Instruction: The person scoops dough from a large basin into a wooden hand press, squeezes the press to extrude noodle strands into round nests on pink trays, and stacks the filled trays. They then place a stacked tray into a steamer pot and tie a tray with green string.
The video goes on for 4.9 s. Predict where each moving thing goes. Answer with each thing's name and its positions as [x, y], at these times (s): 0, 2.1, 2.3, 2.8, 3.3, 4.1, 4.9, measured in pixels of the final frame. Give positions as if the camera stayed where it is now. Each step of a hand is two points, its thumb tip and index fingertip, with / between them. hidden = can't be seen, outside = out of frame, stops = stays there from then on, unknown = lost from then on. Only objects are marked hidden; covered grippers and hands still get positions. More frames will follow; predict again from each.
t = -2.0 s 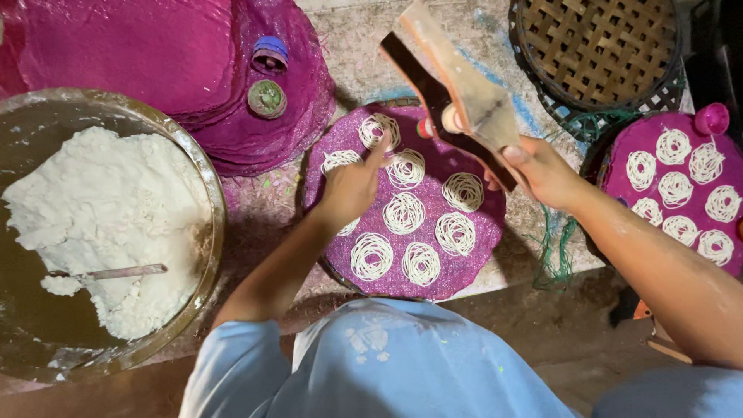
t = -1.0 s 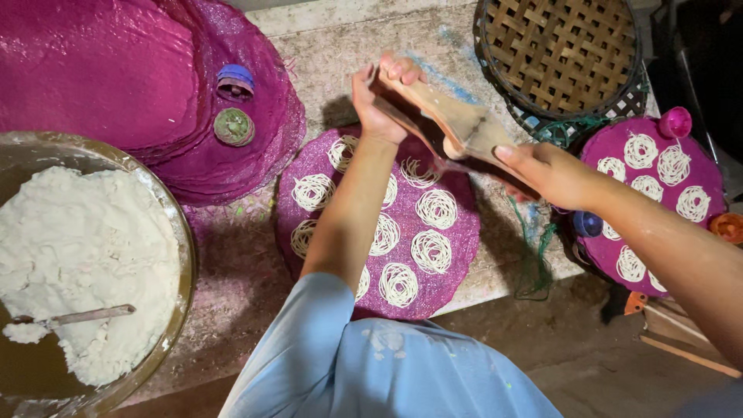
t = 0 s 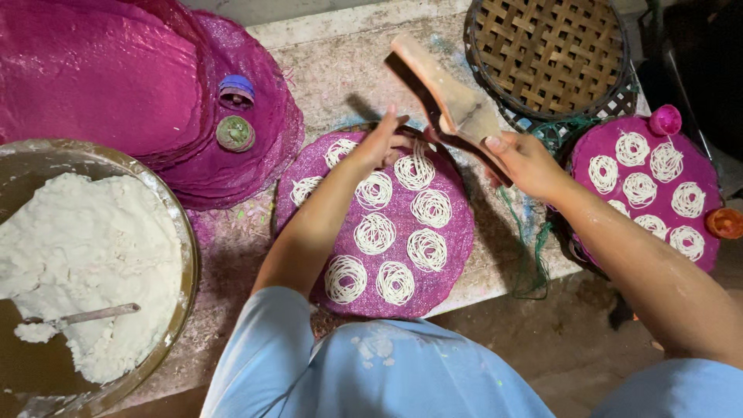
wooden hand press: [457, 111] [562, 211] [560, 207] [554, 211] [382, 251] [361, 241] [372, 185]
round pink mesh sheet: [91, 79] hidden [327, 151] [368, 214] [374, 219] stops
right hand: [492, 137]/[488, 162] [569, 272]/[529, 230] [571, 268]/[524, 230] [570, 269]/[527, 232] [434, 245]/[443, 282] [402, 246]/[431, 265] [417, 210]/[426, 223]

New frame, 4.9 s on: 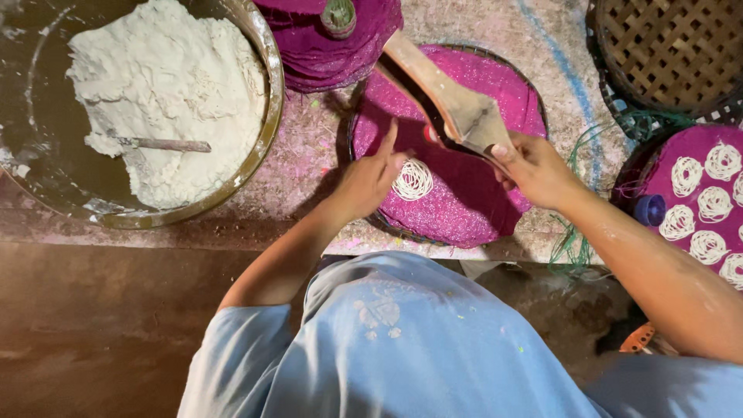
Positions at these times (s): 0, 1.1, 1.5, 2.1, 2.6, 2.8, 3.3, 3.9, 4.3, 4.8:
wooden hand press: [457, 111] [404, 97] [417, 77] [427, 46] [263, 272] [209, 279] [120, 139] [31, 114] [26, 106] [102, 86]
flat wooden dough stick: [160, 144] [160, 144] [160, 144] [160, 144] [160, 144] [160, 144] [164, 142] [169, 140] [173, 138] [111, 42]
left hand: [396, 150]/[393, 139] [294, 34]/[325, 56] [330, 29]/[372, 33] [366, 117]/[364, 87] [262, 256]/[270, 237] [203, 276]/[212, 256] [107, 196]/[149, 169] [76, 124]/[12, 105] [69, 115]/[2, 96] [131, 111]/[60, 53]
right hand: [496, 147]/[495, 167] [450, 104]/[456, 122] [464, 93]/[473, 112] [462, 86]/[468, 95] [327, 255]/[303, 180] [278, 255]/[291, 229] [180, 16]/[132, 8] [179, 100]/[180, 98] [208, 134]/[209, 139] [181, 35]/[174, 30]

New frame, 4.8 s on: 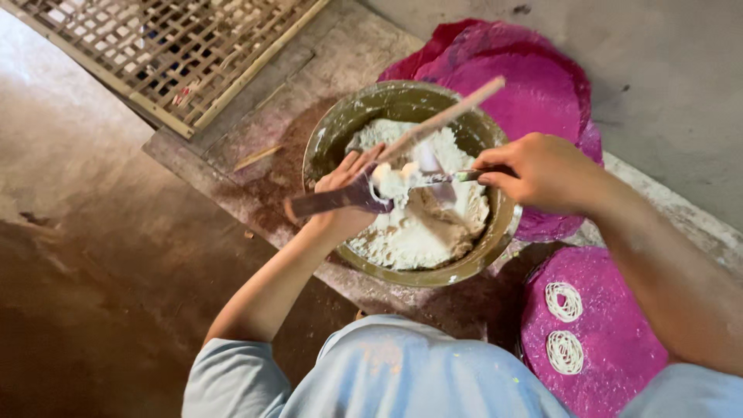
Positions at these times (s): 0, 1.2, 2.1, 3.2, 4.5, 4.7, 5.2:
wooden hand press: [389, 174] [376, 145] [368, 172] [474, 199] outside outside [634, 370]
round pink mesh sheet: [604, 331] [604, 331] [604, 331] [604, 331] [557, 329] [564, 331] [584, 335]
round woven tray with pink liners: [604, 331] [604, 331] [604, 331] [604, 331] [554, 329] [560, 332] [579, 332]
flat wooden dough stick: [455, 176] [448, 190] [479, 196] [415, 189] stops
left hand: [389, 195]/[385, 148] [377, 165]/[359, 121] [366, 196]/[372, 152] [432, 249]/[433, 244] [542, 237]/[540, 240] [519, 244]/[523, 241] [483, 327]/[474, 297]
right hand: [482, 186]/[472, 177] [466, 208]/[456, 195] [444, 210]/[442, 201] [555, 196]/[541, 129] outside outside outside/[614, 409]

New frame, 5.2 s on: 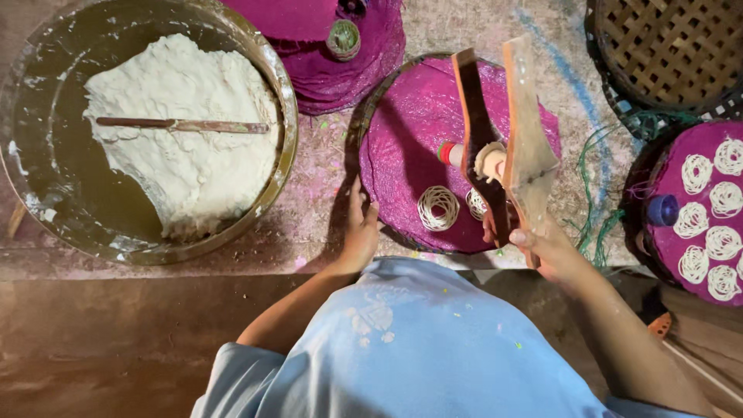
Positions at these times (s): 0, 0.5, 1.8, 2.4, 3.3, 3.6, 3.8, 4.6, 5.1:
wooden hand press: [502, 160] [464, 175] [442, 146] [451, 151] [462, 129] [447, 103] [424, 96] [440, 75] [455, 66]
left hand: [376, 203]/[359, 179] [375, 139]/[367, 107] [351, 72]/[369, 79] [357, 75]/[373, 88] [381, 118]/[392, 98] [332, 25]/[367, 35] [319, 25]/[351, 42] [342, 16]/[380, 20] [392, 110]/[384, 86]
right hand: [517, 235]/[503, 203] [534, 221]/[478, 229] [494, 175]/[490, 214] [500, 172]/[503, 212] [510, 160]/[497, 190] [497, 117]/[493, 158] [476, 113]/[477, 147] [487, 88]/[487, 119] [499, 95]/[498, 121]

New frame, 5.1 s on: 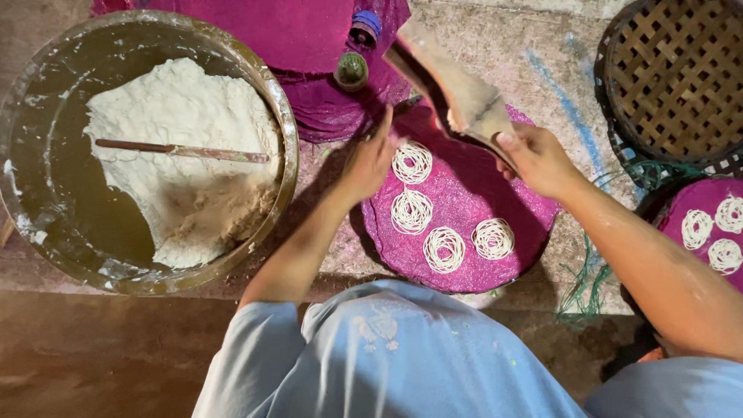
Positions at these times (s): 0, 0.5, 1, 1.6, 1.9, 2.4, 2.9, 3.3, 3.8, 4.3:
wooden hand press: [460, 102] [477, 101] [477, 85] [491, 81] [503, 65] [489, 158] [484, 142] [492, 140] [509, 132] [541, 122]
left hand: [394, 140]/[388, 113] [381, 12]/[410, 35] [386, 0]/[411, 27] [426, 33]/[453, 61] [442, 75]/[449, 103] [391, 75]/[428, 91] [393, 73]/[420, 97] [403, 72]/[429, 93] [441, 117]/[456, 133] [431, 157]/[438, 141]
right hand: [501, 135]/[499, 159] [521, 117]/[515, 156] [519, 100]/[515, 119] [536, 101]/[531, 131] [538, 99]/[537, 128] [529, 171]/[525, 210] [524, 158]/[530, 178] [534, 156]/[540, 171] [551, 157]/[540, 171] [582, 166]/[552, 191]

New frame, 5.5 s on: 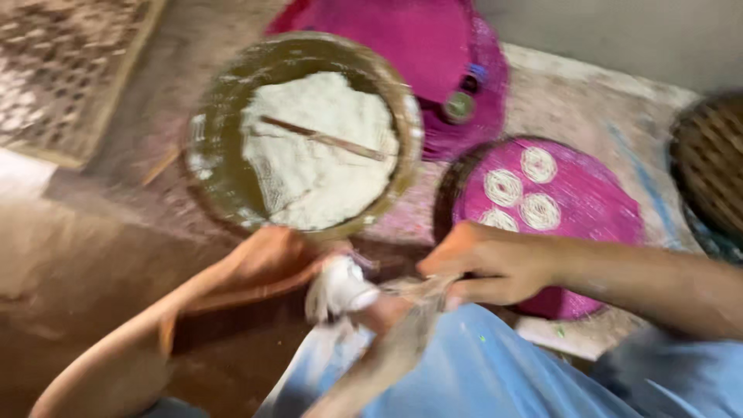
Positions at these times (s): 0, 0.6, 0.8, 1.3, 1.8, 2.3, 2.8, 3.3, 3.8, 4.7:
wooden hand press: [354, 308] [258, 143] [225, 141] [219, 149] [212, 138] [273, 124] [262, 103] [258, 91] [293, 127] [279, 128]
flat wooden dough stick: [323, 138] [323, 138] [324, 145] [327, 162] [330, 181] [316, 113] [289, 93] [339, 135] [322, 128] [321, 118]
left hand: [325, 270]/[334, 260] [276, 185]/[277, 172] [251, 172]/[242, 161] [244, 161]/[219, 144] [237, 155]/[212, 134] [276, 154]/[258, 114] [272, 134]/[251, 94] [270, 121]/[254, 87] [296, 150]/[276, 106] [274, 157]/[261, 110]
right hand: [452, 306]/[451, 290] [341, 124]/[337, 94] [350, 142]/[347, 131] [302, 151]/[309, 151] [344, 180]/[334, 183] [344, 119]/[335, 116] [332, 125]/[316, 103] [346, 153]/[339, 135] [334, 145]/[334, 140] [318, 138]/[314, 130]

